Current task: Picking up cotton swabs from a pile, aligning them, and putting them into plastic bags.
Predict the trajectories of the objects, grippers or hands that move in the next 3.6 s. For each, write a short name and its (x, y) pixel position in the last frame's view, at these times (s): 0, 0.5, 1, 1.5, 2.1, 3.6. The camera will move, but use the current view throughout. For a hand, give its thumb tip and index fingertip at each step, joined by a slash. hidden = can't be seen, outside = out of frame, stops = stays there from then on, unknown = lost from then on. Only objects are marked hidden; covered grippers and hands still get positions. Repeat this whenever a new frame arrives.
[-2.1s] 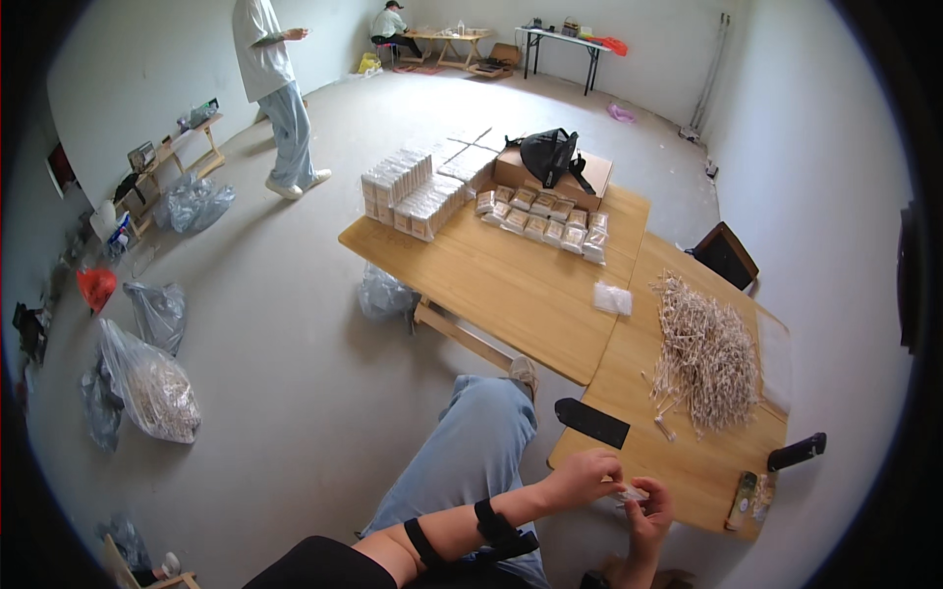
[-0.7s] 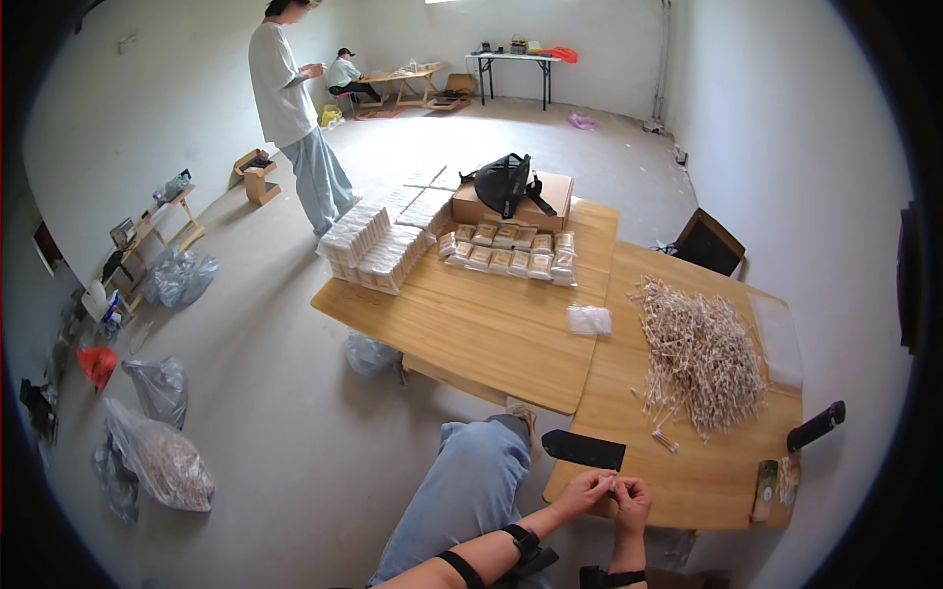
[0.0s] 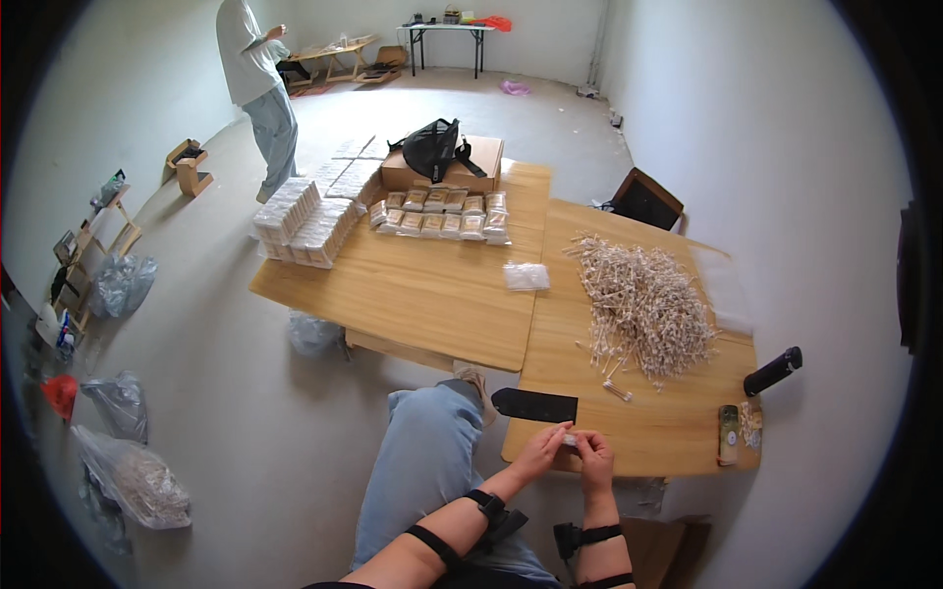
clear bag filled with cotton swabs: (570, 440) (588, 444) (595, 461) (593, 466) (588, 470) (508, 391)
left hand: (563, 432)/(572, 425) (579, 461)/(579, 443) (581, 485)/(584, 454) (605, 496)/(596, 439) (597, 484)/(593, 441) (496, 390)/(496, 375)
right hand: (580, 437)/(576, 436) (622, 436)/(619, 438) (635, 432)/(622, 439) (613, 441)/(599, 444) (613, 447)/(598, 451) (598, 422)/(599, 425)

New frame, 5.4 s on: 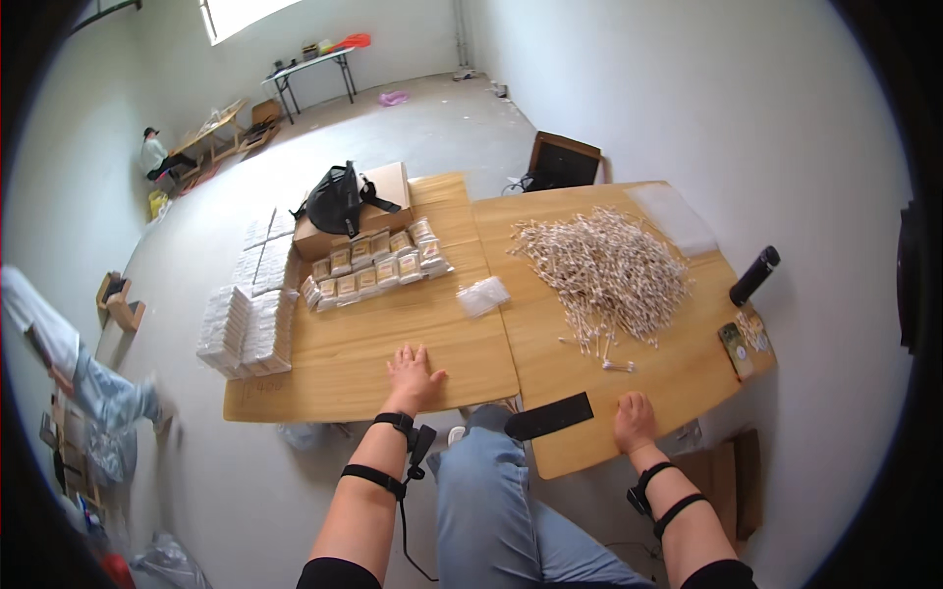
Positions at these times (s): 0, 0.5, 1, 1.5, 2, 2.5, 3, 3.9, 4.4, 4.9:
small empty clear plastic bag: hidden hidden hidden hidden hidden hidden hidden hidden (467, 314) (588, 405)
left hand: (445, 374)/(422, 346) (488, 365)/(470, 347) (608, 441)/(597, 416) (605, 446)/(596, 420) (605, 448)/(596, 422) (605, 450)/(596, 424) (605, 450)/(596, 422) (498, 307)/(479, 283) (487, 337)/(465, 315) (600, 443)/(591, 408)

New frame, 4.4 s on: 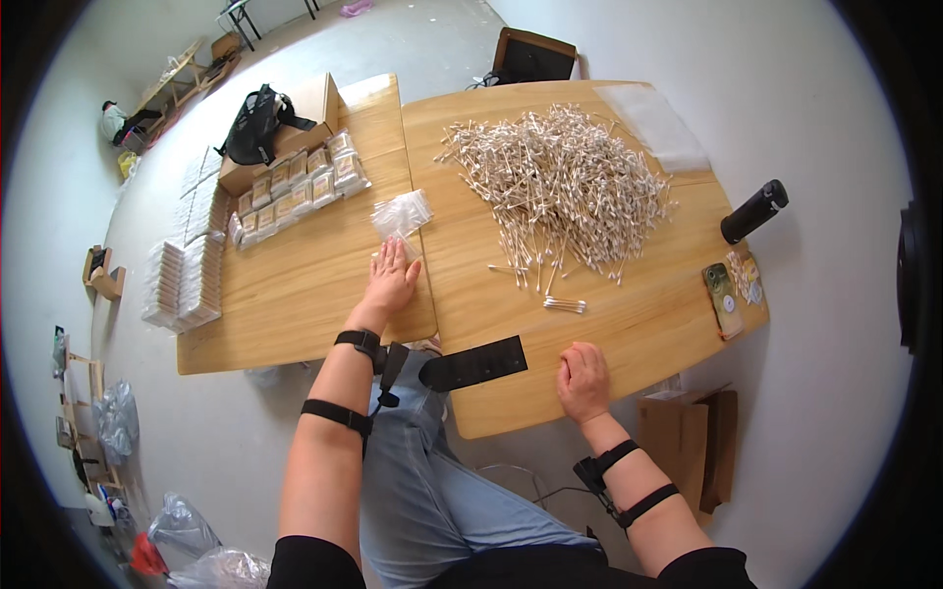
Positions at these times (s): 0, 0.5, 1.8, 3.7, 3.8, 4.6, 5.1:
small empty clear plastic bag: (393, 239) (521, 361) (548, 449) (571, 512) (570, 513) (530, 530) (516, 545)
left hand: (416, 264)/(394, 239) (536, 405)/(525, 362) (552, 426)/(549, 407) (559, 484)/(566, 484) (560, 486)/(567, 487) (542, 454)/(549, 469) (543, 482)/(555, 487)
right hand: (567, 364)/(567, 357) (568, 361)/(570, 355) (557, 432)/(556, 432) (588, 466)/(584, 471) (589, 468)/(585, 471) (580, 502)/(563, 502) (571, 524)/(555, 513)

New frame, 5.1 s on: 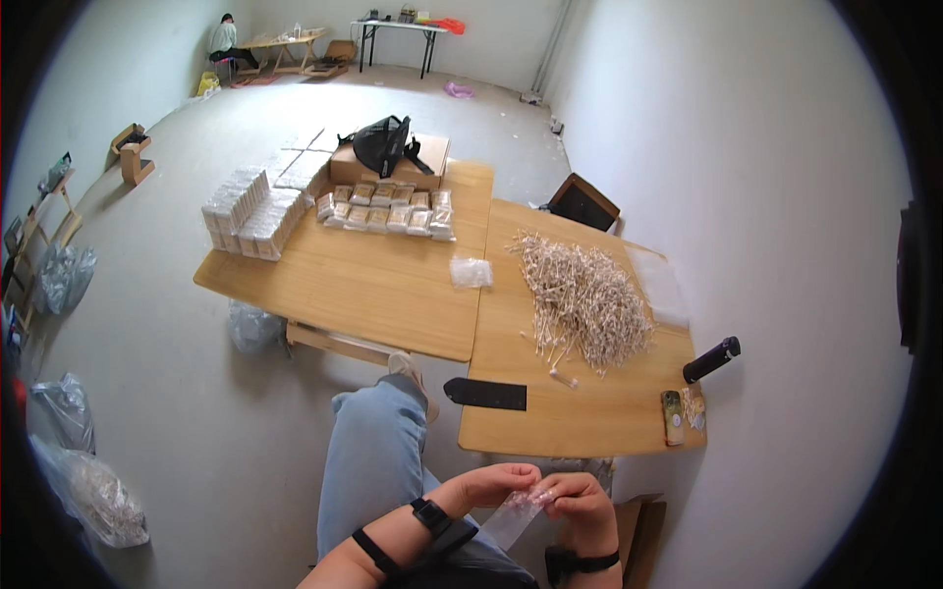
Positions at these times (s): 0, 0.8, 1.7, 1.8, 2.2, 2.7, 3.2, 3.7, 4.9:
small empty clear plastic bag: (511, 518) (518, 480) (443, 386) (436, 382) (432, 383) (440, 373) (445, 382) (455, 391) (455, 391)
small bunch of aligned cotton swabs: (563, 378) (563, 378) (563, 378) (563, 378) (563, 378) (563, 378) (563, 378) (554, 380) (532, 403)
left hand: (533, 480)/(537, 490) (518, 502)/(528, 465) (446, 403)/(442, 375) (434, 402)/(434, 376) (424, 398)/(432, 377) (458, 405)/(476, 371) (473, 412)/(489, 378) (494, 412)/(505, 381) (523, 418)/(520, 389)
right hand: (558, 507)/(544, 499) (533, 497)/(515, 492) (567, 415)/(568, 403) (566, 417)/(567, 404) (565, 418)/(567, 404) (562, 418)/(566, 403) (560, 409)/(575, 388) (542, 397)/(563, 377) (527, 423)/(540, 397)

